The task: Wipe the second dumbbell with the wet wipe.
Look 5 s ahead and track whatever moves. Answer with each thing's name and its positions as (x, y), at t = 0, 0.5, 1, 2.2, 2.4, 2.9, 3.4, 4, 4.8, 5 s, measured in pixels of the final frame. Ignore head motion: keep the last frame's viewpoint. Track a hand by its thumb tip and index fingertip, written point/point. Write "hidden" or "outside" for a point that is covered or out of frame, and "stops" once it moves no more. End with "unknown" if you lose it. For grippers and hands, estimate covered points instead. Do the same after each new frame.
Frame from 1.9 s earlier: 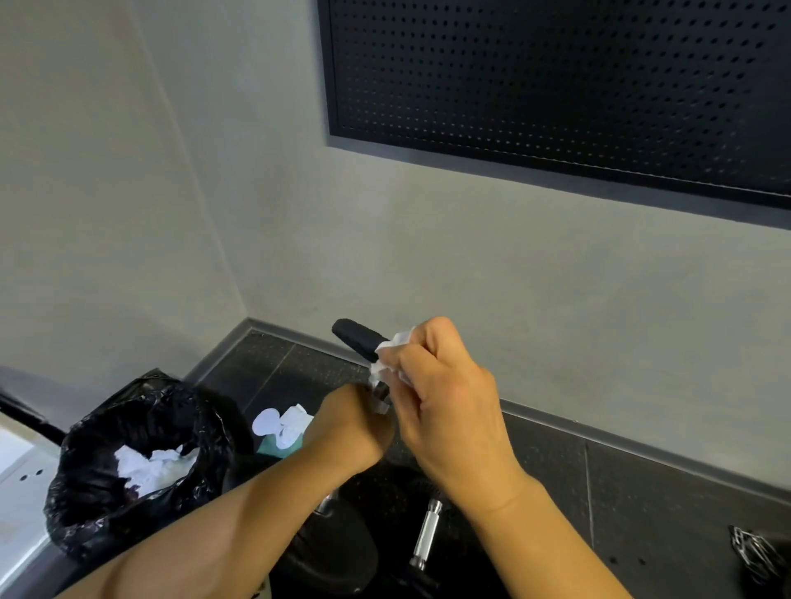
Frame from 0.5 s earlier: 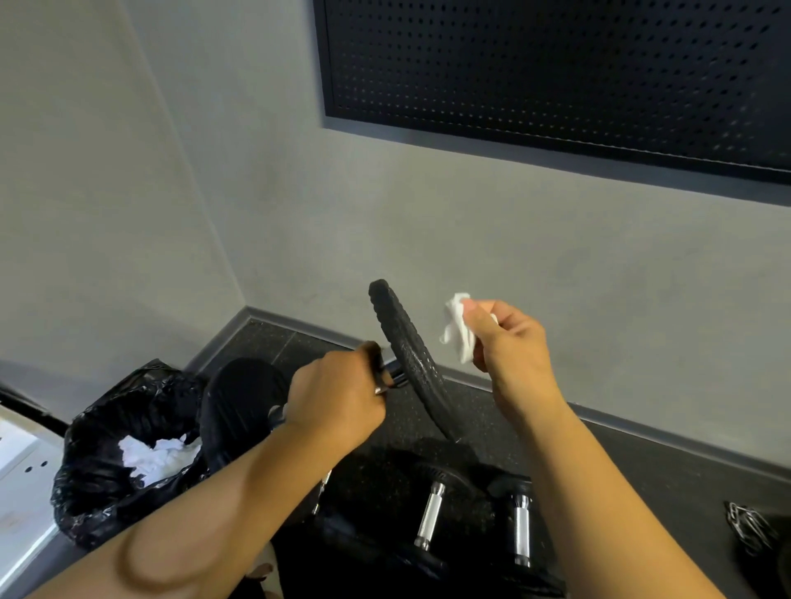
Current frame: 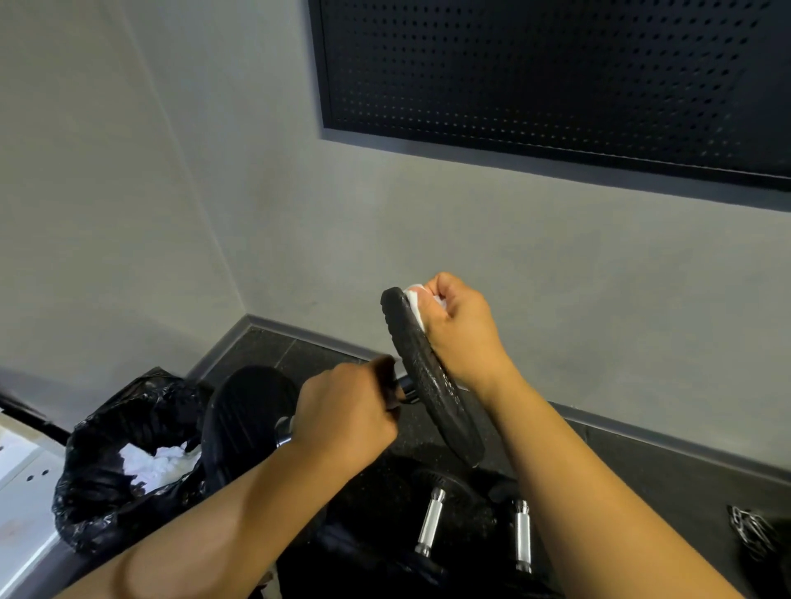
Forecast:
white wet wipe: (418, 304) (446, 375) (432, 347) (456, 394) (438, 399) (450, 377) (430, 380) (430, 391) (388, 460) (388, 472)
black plate dumbbell with chrome handle: (345, 410) (334, 406) (341, 409) (335, 418) (328, 415) (336, 413) (331, 406) (321, 411) (370, 418) (375, 433)
left hand: (402, 387)/(395, 391) (383, 381)/(379, 391) (391, 387)/(382, 400) (383, 391)/(378, 401) (372, 386)/(370, 396) (368, 397)/(364, 404) (363, 388)/(360, 393) (353, 393)/(347, 394) (396, 398)/(389, 391) (401, 413)/(391, 405)
right hand: (411, 287)/(424, 311) (433, 360)/(454, 387) (433, 339)/(438, 353) (451, 363)/(459, 386) (425, 356)/(438, 386) (452, 361)/(457, 378) (429, 352)/(427, 371) (435, 385)/(442, 397) (358, 429)/(357, 438) (365, 438)/(361, 449)

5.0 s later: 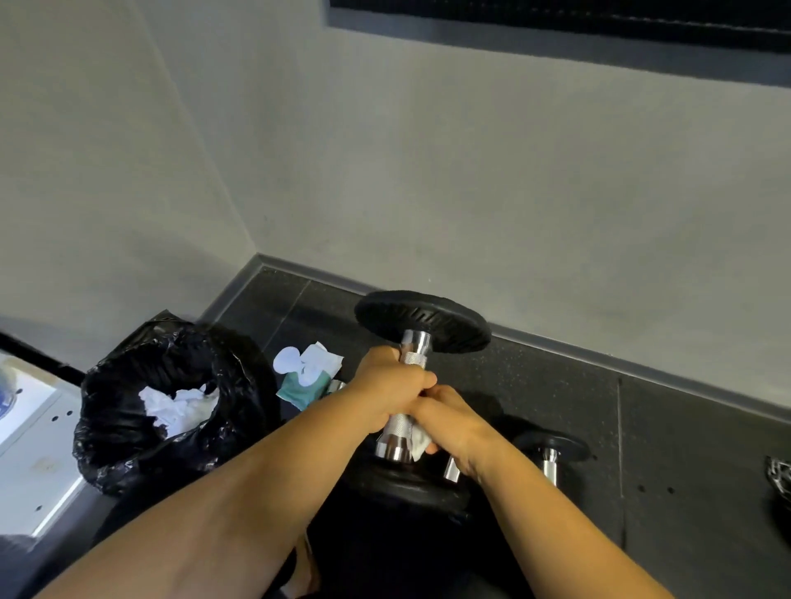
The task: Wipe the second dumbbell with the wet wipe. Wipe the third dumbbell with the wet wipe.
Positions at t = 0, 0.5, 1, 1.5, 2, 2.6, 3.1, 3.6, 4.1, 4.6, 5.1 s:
white wet wipe: (420, 441) (402, 445) (396, 450) (390, 458) (388, 464) (383, 461) (415, 451) (474, 452) (497, 458) (486, 417) (436, 354)
black plate dumbbell with chrome handle: (404, 398) (396, 413) (390, 420) (384, 429) (385, 436) (384, 433) stops
black plate dumbbell with chrome handle: (454, 468) (454, 468) (454, 468) (454, 468) (454, 468) (454, 468) (454, 468) (454, 471) (460, 474) (450, 422) (363, 388)
left hand: (433, 373)/(421, 362) (416, 400)/(410, 399) (403, 412)/(398, 411) (397, 422)/(391, 419) (396, 428)/(392, 423) (395, 425)/(391, 419) (398, 423)/(390, 425) (466, 453)/(447, 452) (471, 472)/(458, 471) (461, 422)/(462, 425) (375, 386)/(378, 389)
right hand: (392, 402)/(388, 414) (394, 422)/(387, 427) (388, 424)/(385, 430) (384, 437)/(381, 445) (384, 441)/(384, 444) (388, 436)/(391, 436) (404, 441)/(405, 442) (476, 455)/(464, 445) (497, 462)/(490, 447) (477, 398)/(483, 413) (434, 346)/(442, 362)

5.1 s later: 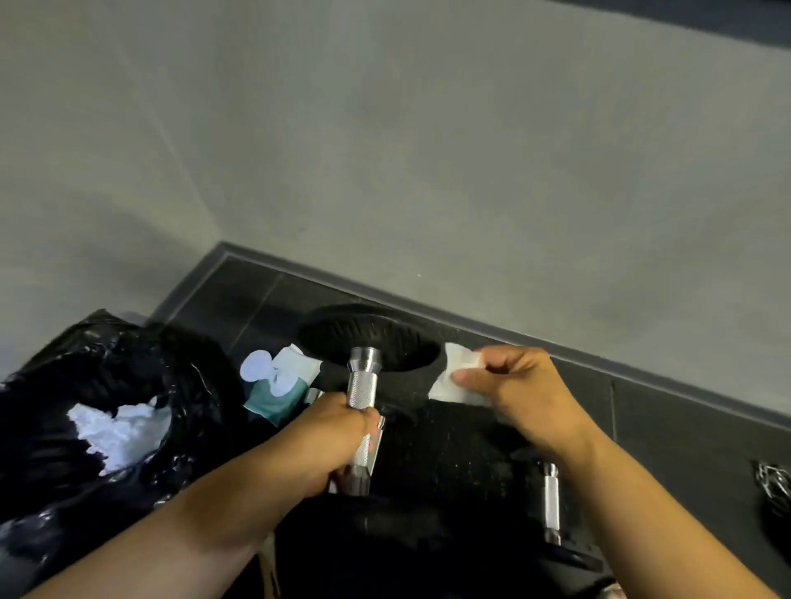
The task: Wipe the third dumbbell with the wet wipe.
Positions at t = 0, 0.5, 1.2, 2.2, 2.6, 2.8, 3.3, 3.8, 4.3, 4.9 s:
white wet wipe: (457, 378) (382, 334) (382, 338) (334, 325) (344, 307) (351, 309) (343, 308) (339, 304) (370, 297) (366, 293)
black plate dumbbell with chrome handle: (360, 417) (333, 383) (328, 374) (339, 378) (337, 378) (347, 378) (354, 371) (352, 365) (353, 365) (361, 358)
left hand: (376, 415)/(379, 419) (353, 381)/(357, 382) (341, 349)/(342, 359) (359, 369)/(351, 372) (356, 361)/(358, 360) (360, 359)/(361, 355) (363, 377)/(363, 364) (367, 375)/(372, 372) (361, 371)/(358, 367) (377, 367)/(372, 360)
right hand: (456, 368)/(465, 388) (383, 310)/(376, 319) (382, 301)/(399, 323) (340, 300)/(338, 305) (316, 317)/(349, 333) (318, 315)/(329, 344) (315, 331)/(304, 335) (313, 325)/(303, 335) (327, 311)/(332, 314) (330, 315)/(336, 325)

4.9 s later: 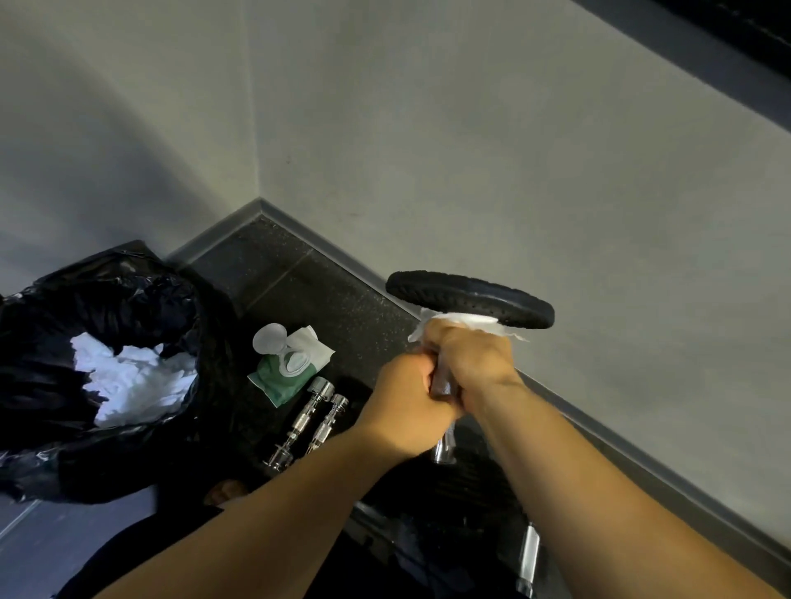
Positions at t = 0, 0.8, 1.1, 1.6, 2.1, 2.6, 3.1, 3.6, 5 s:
white wet wipe: (465, 322) (464, 342) (464, 349) (609, 434) (713, 587) outside (733, 544) outside (589, 571)
black plate dumbbell with chrome handle: (447, 390) (449, 399) (461, 413) (475, 487) (590, 461) (755, 520) (768, 496) outside outside
left hand: (461, 404)/(456, 394) (458, 421)/(455, 415) (483, 421)/(483, 408) (504, 500)/(506, 459) (638, 460)/(619, 423) outside outside outside outside
right hand: (419, 334)/(423, 345) (416, 344)/(423, 362) (420, 348)/(412, 362) (581, 395)/(573, 433) outside outside/(687, 593) outside/(671, 571) outside (620, 590)/(566, 546)

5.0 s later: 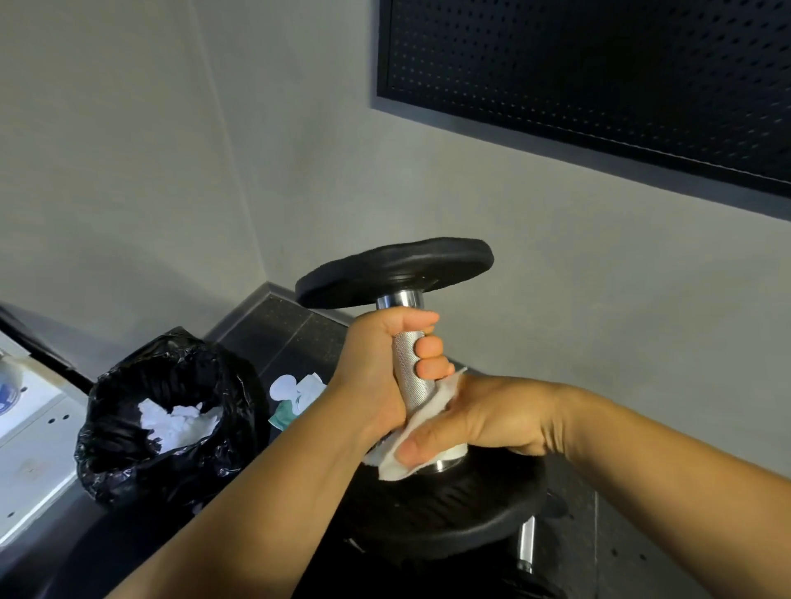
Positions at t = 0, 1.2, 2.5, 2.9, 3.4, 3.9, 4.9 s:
white wet wipe: (414, 432) (413, 401) (504, 326) (464, 320) (427, 450) (423, 443) (447, 329)
black plate dumbbell with chrome handle: (415, 377) (434, 430) (433, 420) (443, 404) (430, 392) (423, 393) (445, 386)
left hand: (442, 324)/(415, 332) (422, 329)/(451, 350) (437, 336)/(482, 362) (450, 321)/(478, 363) (429, 303)/(463, 349) (422, 309)/(461, 349) (448, 312)/(468, 329)
right hand: (424, 435)/(408, 426) (426, 418)/(406, 402) (498, 331)/(487, 307) (484, 328)/(486, 304) (433, 455)/(418, 451) (430, 446)/(428, 446) (460, 349)/(460, 350)

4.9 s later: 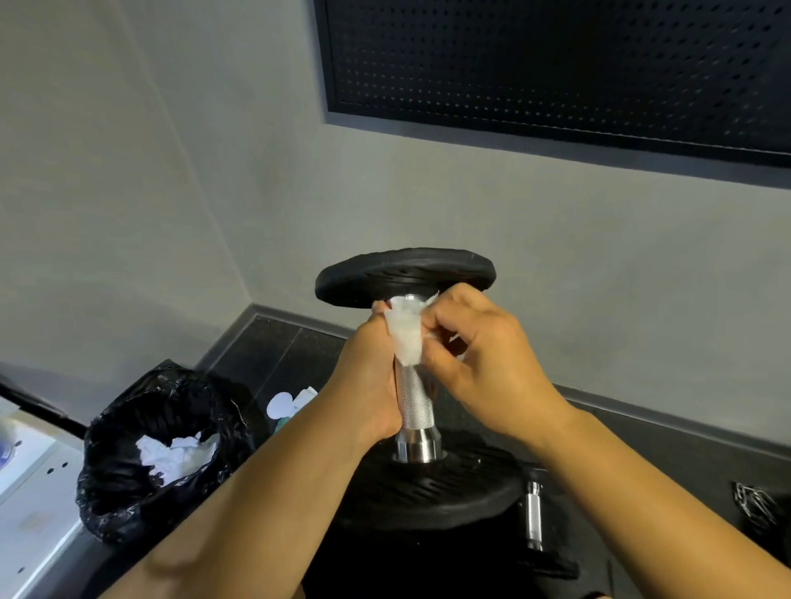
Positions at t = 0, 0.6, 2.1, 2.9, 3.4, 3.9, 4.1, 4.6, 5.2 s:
white wet wipe: (405, 327) (416, 326) (495, 416) (445, 406) (470, 382) (468, 374) (433, 393) (442, 383) (481, 337)
black plate dumbbell with chrome handle: (414, 380) (414, 372) (393, 362) (407, 379) (404, 345) (394, 357) (394, 366) (408, 382) (372, 349)
left hand: (410, 310)/(429, 324) (399, 293)/(437, 309) (409, 281)/(396, 311) (446, 303)/(411, 330) (428, 279)/(415, 293) (410, 281)/(391, 311) (414, 289)/(388, 319) (443, 312)/(405, 339) (376, 291)/(368, 307)
right hand: (420, 344)/(419, 345) (427, 327)/(433, 327) (489, 409)/(480, 415) (437, 400)/(446, 404) (448, 379)/(462, 395) (465, 342)/(489, 357) (432, 414)/(442, 416) (421, 395)/(437, 390) (467, 335)/(477, 360)

